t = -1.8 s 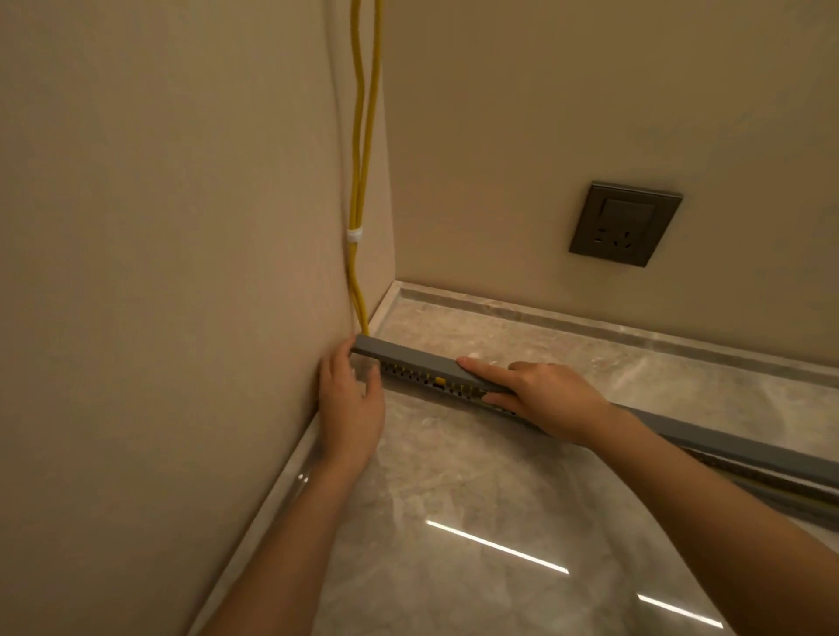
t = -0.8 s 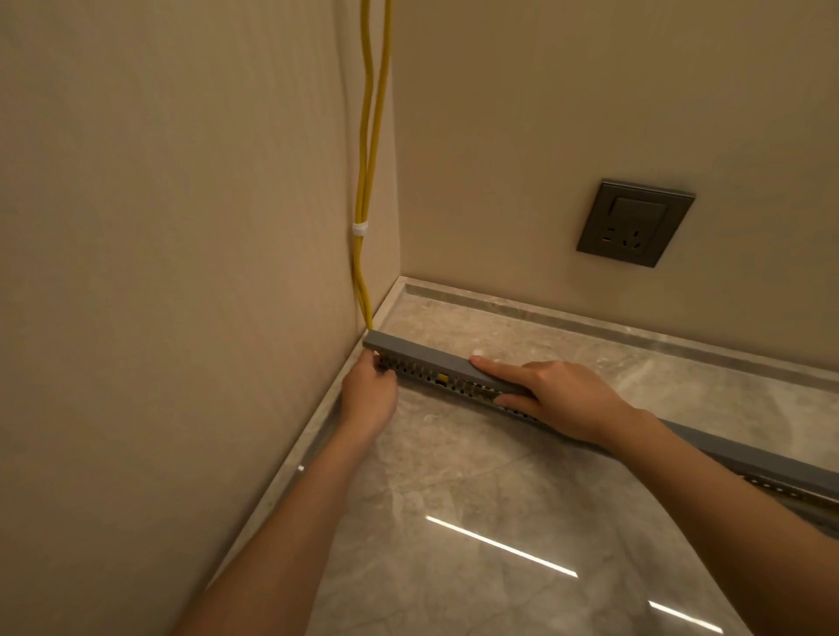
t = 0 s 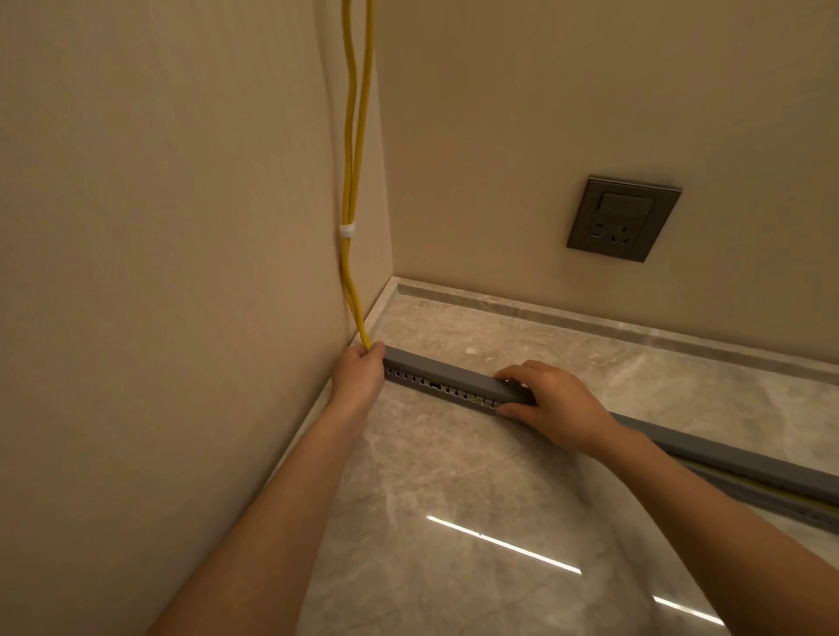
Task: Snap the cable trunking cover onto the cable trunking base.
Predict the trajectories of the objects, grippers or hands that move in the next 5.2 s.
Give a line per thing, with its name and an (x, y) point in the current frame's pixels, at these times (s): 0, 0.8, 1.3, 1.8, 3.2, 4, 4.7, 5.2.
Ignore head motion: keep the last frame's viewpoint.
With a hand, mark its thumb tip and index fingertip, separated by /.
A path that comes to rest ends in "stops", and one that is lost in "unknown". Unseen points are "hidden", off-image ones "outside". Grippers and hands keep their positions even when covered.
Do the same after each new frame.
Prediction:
grey trunking cover: (627, 425) (640, 415) (642, 420) (640, 418) (593, 390) (601, 403) (598, 400) (592, 400)
grey slotted trunking base: (619, 443) (636, 435) (636, 440) (635, 441) (581, 413) (601, 422) (596, 419) (591, 419)
left hand: (378, 340)/(383, 351) (388, 328)/(399, 338) (388, 335)/(398, 329) (393, 332)/(399, 338) (401, 344)/(405, 336) (406, 351)/(413, 347) (360, 338)/(402, 336) (353, 332)/(391, 338)
right hand: (496, 402)/(489, 373) (520, 390)/(508, 360) (528, 398)/(518, 370) (527, 399)/(521, 369) (424, 330)/(426, 359) (410, 378)/(421, 355) (414, 353)/(425, 347) (420, 353)/(429, 349)

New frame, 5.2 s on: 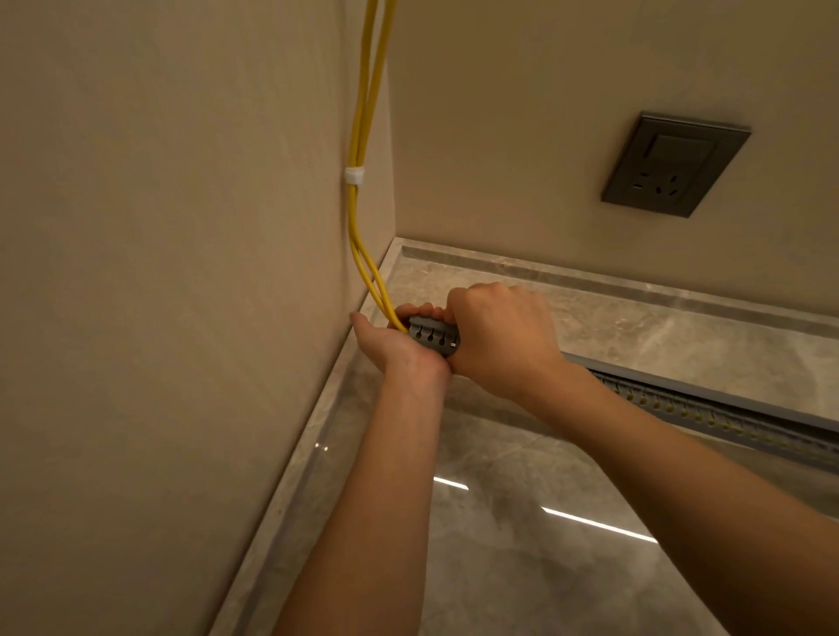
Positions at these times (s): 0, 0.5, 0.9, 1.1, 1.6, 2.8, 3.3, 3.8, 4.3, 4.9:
grey trunking cover: (649, 379) (645, 386) (650, 388) (658, 389) (662, 400) (655, 386) (644, 380) (679, 392) stops
grey slotted trunking base: (645, 399) (646, 405) (647, 406) (654, 408) (659, 418) (652, 406) (641, 401) (674, 410) stops
left hand: (362, 305)/(411, 314) (362, 302)/(405, 323) (363, 299)/(405, 322) (365, 297)/(405, 317) (369, 334)/(405, 324) (376, 322)/(416, 324) (430, 366)/(440, 317) (454, 334)/(456, 331) (451, 354)/(451, 350) (453, 348)/(448, 333)
right hand: (444, 329)/(457, 325) (440, 335)/(452, 337) (442, 332)/(452, 332) (452, 351)/(452, 330) (482, 360)/(479, 352) (462, 340)/(460, 335) (473, 339)/(462, 330) (487, 345)/(473, 334) (484, 358)/(478, 356) (489, 348)/(475, 339)

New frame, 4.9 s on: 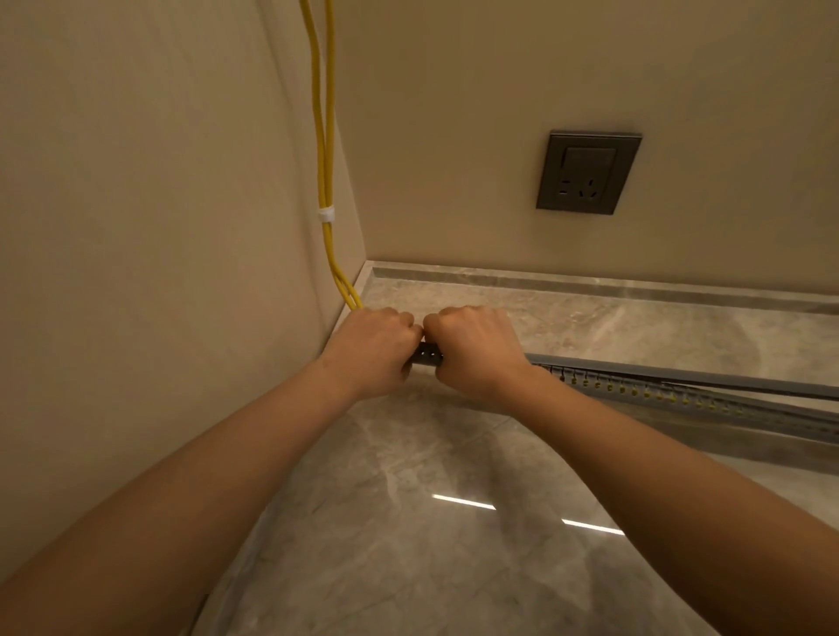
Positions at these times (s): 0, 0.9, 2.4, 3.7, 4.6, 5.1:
grey trunking cover: (616, 368) (623, 386) (665, 400) (686, 404) (711, 412) (710, 407)
grey slotted trunking base: (613, 387) (622, 404) (664, 418) (684, 423) (705, 433) (707, 427)
left hand: (413, 349)/(409, 337) (375, 384)/(380, 370) (523, 391)/(526, 377) (545, 397)/(535, 377) (595, 409)/(592, 387) (597, 407)/(594, 384)
right hand: (444, 345)/(431, 338) (468, 384)/(463, 357) (561, 398)/(570, 387) (617, 415)/(613, 389) (726, 431)/(713, 407) (706, 402)/(736, 441)

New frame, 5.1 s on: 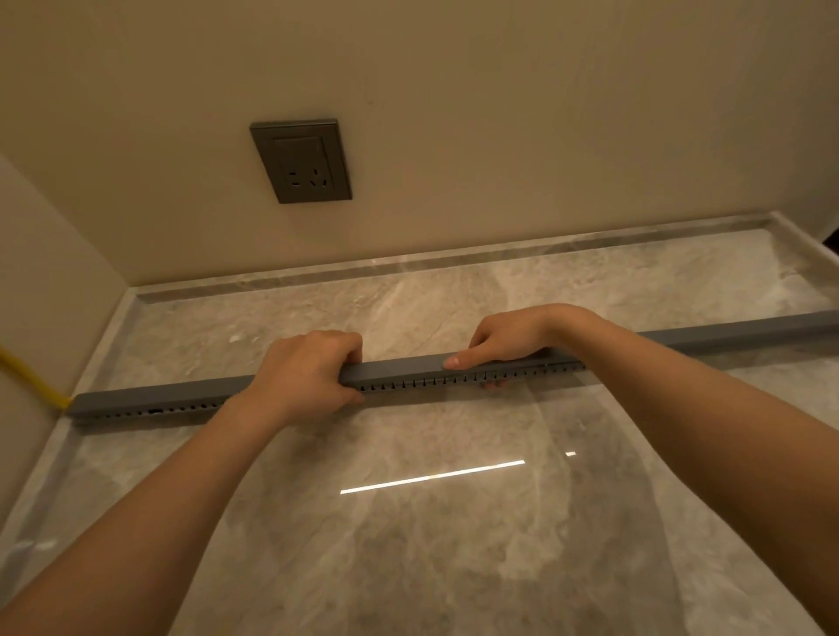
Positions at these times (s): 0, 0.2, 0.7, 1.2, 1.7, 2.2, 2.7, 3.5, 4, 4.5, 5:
grey trunking cover: (452, 362) (445, 363) (442, 365) (443, 364) (445, 364) (447, 367) (450, 368) (459, 366) (486, 356) (495, 360) (514, 357)
grey slotted trunking base: (452, 380) (445, 381) (445, 382) (450, 379) (445, 380) (448, 382) (451, 385) (459, 380) (488, 371) (497, 376) (515, 374)
left hand: (364, 388)/(355, 368) (388, 388)/(370, 368) (448, 379)/(422, 369) (449, 374)/(421, 383) (442, 389)/(441, 344) (446, 382)/(434, 358) (446, 387)/(435, 364) (469, 373)/(472, 359) (468, 374)/(470, 349) (536, 367)/(538, 358) (523, 401)/(524, 369)
right hand: (442, 360)/(482, 384) (441, 363)/(481, 391) (439, 366)/(477, 389) (473, 380)/(470, 362) (479, 383)/(478, 366) (480, 385)/(475, 361) (506, 373)/(506, 370) (514, 377)/(507, 356) (563, 361)/(559, 350) (553, 368)/(562, 360) (625, 363)/(614, 342)

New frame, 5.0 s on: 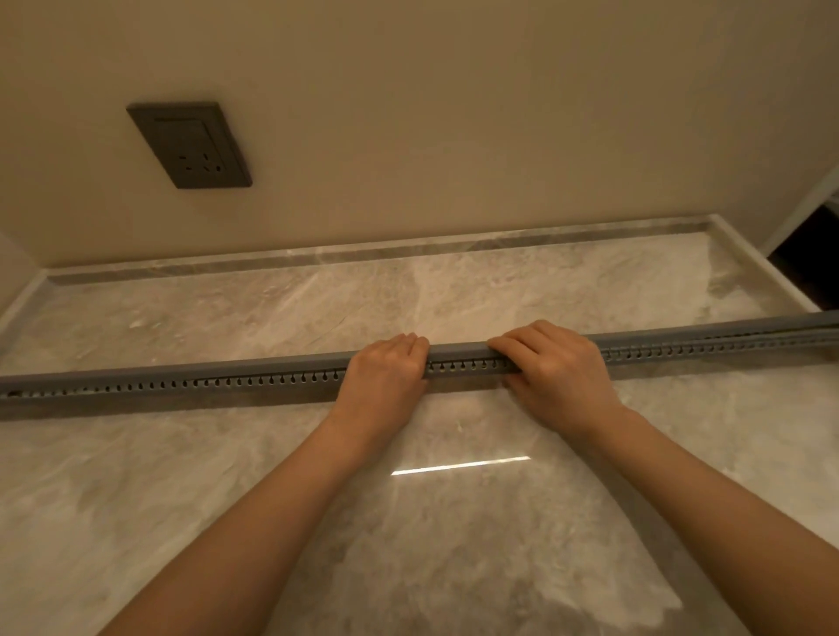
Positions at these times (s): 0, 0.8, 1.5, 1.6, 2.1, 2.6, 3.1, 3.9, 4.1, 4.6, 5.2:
grey trunking cover: (400, 354) (412, 356) (433, 352) (438, 351) (436, 351) (453, 347) (482, 346) (500, 343) (506, 344) (516, 346) (535, 348)
grey slotted trunking base: (400, 371) (412, 372) (434, 367) (439, 366) (434, 369) (448, 363) (483, 362) (501, 358) (506, 359) (514, 362) (533, 363)
left hand: (408, 399)/(411, 367) (448, 386)/(454, 367) (458, 360)/(454, 346) (458, 362)/(453, 350) (497, 373)/(499, 342) (546, 370)/(533, 349) (547, 360)/(538, 330) (610, 349)/(604, 336) (607, 349)/(602, 337) (614, 348)/(602, 337) (623, 352)/(614, 341)
right hand: (514, 365)/(501, 343) (511, 370)/(499, 350) (559, 364)/(538, 337) (573, 368)/(558, 338) (560, 365)/(553, 340) (561, 374)/(556, 346) (628, 356)/(613, 332) (629, 346)/(626, 336) (628, 355)/(630, 338) (694, 359)/(687, 337) (684, 356)/(676, 335)

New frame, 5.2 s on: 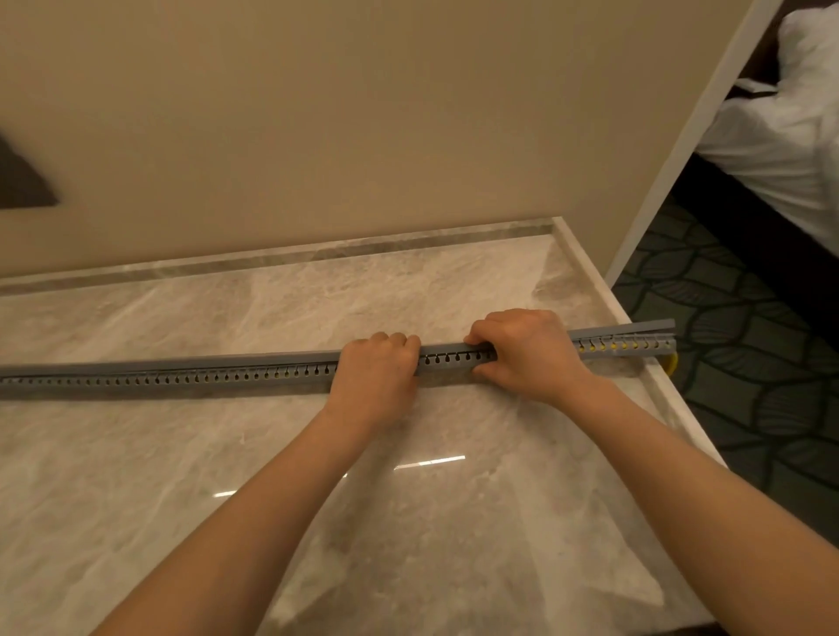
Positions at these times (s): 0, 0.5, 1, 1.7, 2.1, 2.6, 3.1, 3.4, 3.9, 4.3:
grey trunking cover: (321, 358) (345, 357) (347, 359) (375, 349) (384, 344) (396, 346) (396, 345) (399, 345) (411, 344) (425, 343)
grey slotted trunking base: (319, 374) (344, 371) (346, 373) (375, 364) (384, 359) (397, 360) (396, 360) (399, 359) (411, 359) (426, 357)
left hand: (414, 359)/(411, 348) (468, 352)/(457, 341) (467, 354)/(456, 351) (496, 346)/(489, 343) (520, 338)/(513, 330) (524, 340)/(512, 333) (523, 343)/(513, 340) (524, 341)/(519, 335) (585, 336)/(576, 327) (591, 335)/(576, 325)
right hand: (472, 361)/(468, 340) (487, 360)/(470, 338) (541, 361)/(522, 327) (535, 348)/(530, 333) (529, 347)/(528, 332) (587, 351)/(568, 319) (592, 348)/(583, 321) (593, 349)/(588, 325) (597, 342)/(592, 328) (630, 355)/(624, 318)

